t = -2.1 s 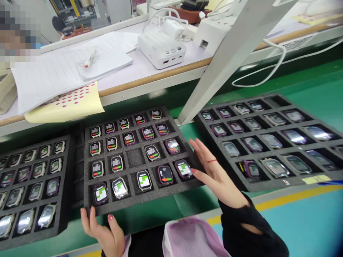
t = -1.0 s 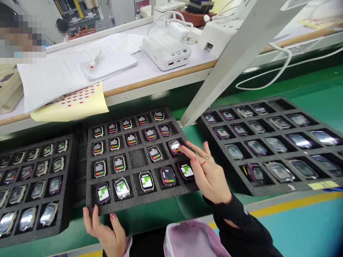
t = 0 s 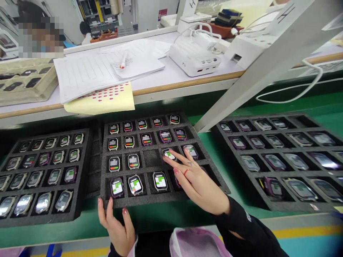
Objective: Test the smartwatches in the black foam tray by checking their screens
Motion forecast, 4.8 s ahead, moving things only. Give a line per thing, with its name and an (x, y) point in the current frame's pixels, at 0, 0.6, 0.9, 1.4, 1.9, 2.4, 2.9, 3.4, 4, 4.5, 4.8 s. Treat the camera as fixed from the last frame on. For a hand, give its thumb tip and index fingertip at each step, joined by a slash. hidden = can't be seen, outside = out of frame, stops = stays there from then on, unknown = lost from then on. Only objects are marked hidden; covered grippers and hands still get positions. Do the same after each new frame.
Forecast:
left hand: (123, 207)/(108, 198) (121, 209)/(107, 200) (107, 207)/(103, 191) (116, 182)/(111, 169) (116, 181)/(110, 168) (117, 182)/(114, 169) (119, 181)/(111, 166) (119, 184)/(110, 167) (115, 165)/(110, 152) (110, 156)/(111, 145) (111, 156)/(115, 148)
right hand: (175, 170)/(160, 159) (146, 191)/(130, 178) (156, 188)/(141, 172) (204, 192)/(187, 179) (180, 186)/(164, 175) (139, 180)/(131, 167) (150, 171)/(138, 158) (139, 174)/(126, 164) (130, 152)/(122, 140) (139, 149)/(126, 138) (133, 151)/(125, 145)

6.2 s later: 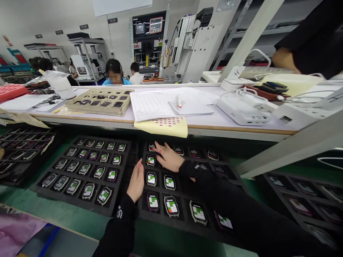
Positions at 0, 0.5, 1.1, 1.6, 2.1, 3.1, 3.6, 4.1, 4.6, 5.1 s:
left hand: (141, 164)/(142, 159) (140, 163)/(142, 159) (139, 163)/(142, 159) (140, 162)/(142, 159) (140, 162)/(142, 158) (139, 164)/(141, 160) (138, 164)/(140, 160) (136, 178)/(133, 171) (164, 203)/(152, 185) (161, 206)/(153, 185)
right hand: (157, 156)/(151, 140) (180, 156)/(179, 138) (195, 168)/(181, 150) (200, 180)/(187, 162) (216, 183)/(205, 168) (219, 159)/(208, 150) (211, 162)/(201, 148) (275, 201)/(266, 214) (264, 215)/(252, 218) (259, 214)/(249, 219)

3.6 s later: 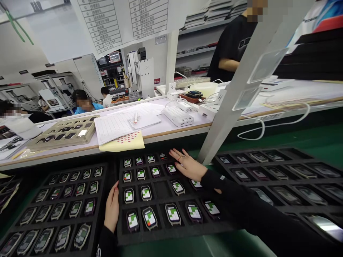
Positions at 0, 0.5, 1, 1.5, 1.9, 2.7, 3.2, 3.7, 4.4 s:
purple smartwatch: (132, 221) (132, 221) (132, 221) (134, 219) (135, 214) (134, 220) (146, 221) (163, 218) (171, 224)
left hand: (115, 187)/(118, 182) (111, 204)/(111, 196) (140, 220)/(131, 205) (139, 225)/(132, 204) (137, 213)/(134, 206) (141, 220)/(134, 219) (148, 222)/(146, 219) (170, 231)/(160, 198) (178, 236)/(173, 210)
right hand: (175, 163)/(166, 153) (214, 183)/(215, 197) (215, 198)/(211, 204) (211, 199)/(210, 206) (212, 191)/(211, 200) (189, 203)/(183, 210) (179, 215)/(167, 212) (173, 222)/(172, 228) (173, 219)/(182, 226)

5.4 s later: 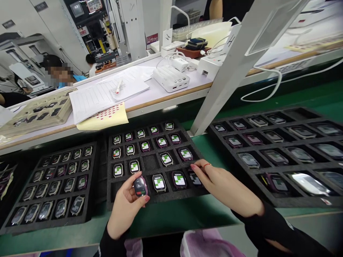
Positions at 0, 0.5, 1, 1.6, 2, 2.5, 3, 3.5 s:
purple smartwatch: (140, 187) (136, 182) (134, 179) (129, 140) (130, 145) (135, 145) (135, 147) (133, 147)
purple smartwatch: (195, 178) (193, 178) (191, 164) (142, 134) (145, 137) (146, 139) (145, 144) (144, 144)
left hand: (149, 194)/(140, 173) (143, 186)/(135, 168) (140, 181)/(136, 167) (137, 147)/(128, 128) (132, 144)/(130, 134) (138, 149)/(136, 135) (134, 146)/(136, 136) (135, 146)/(136, 137)
right hand: (194, 166)/(198, 173) (194, 169)/(195, 176) (196, 150)/(190, 156) (149, 126)/(142, 124) (147, 140)/(144, 131) (149, 137)/(144, 134) (146, 140)/(143, 138) (144, 143)/(140, 138)

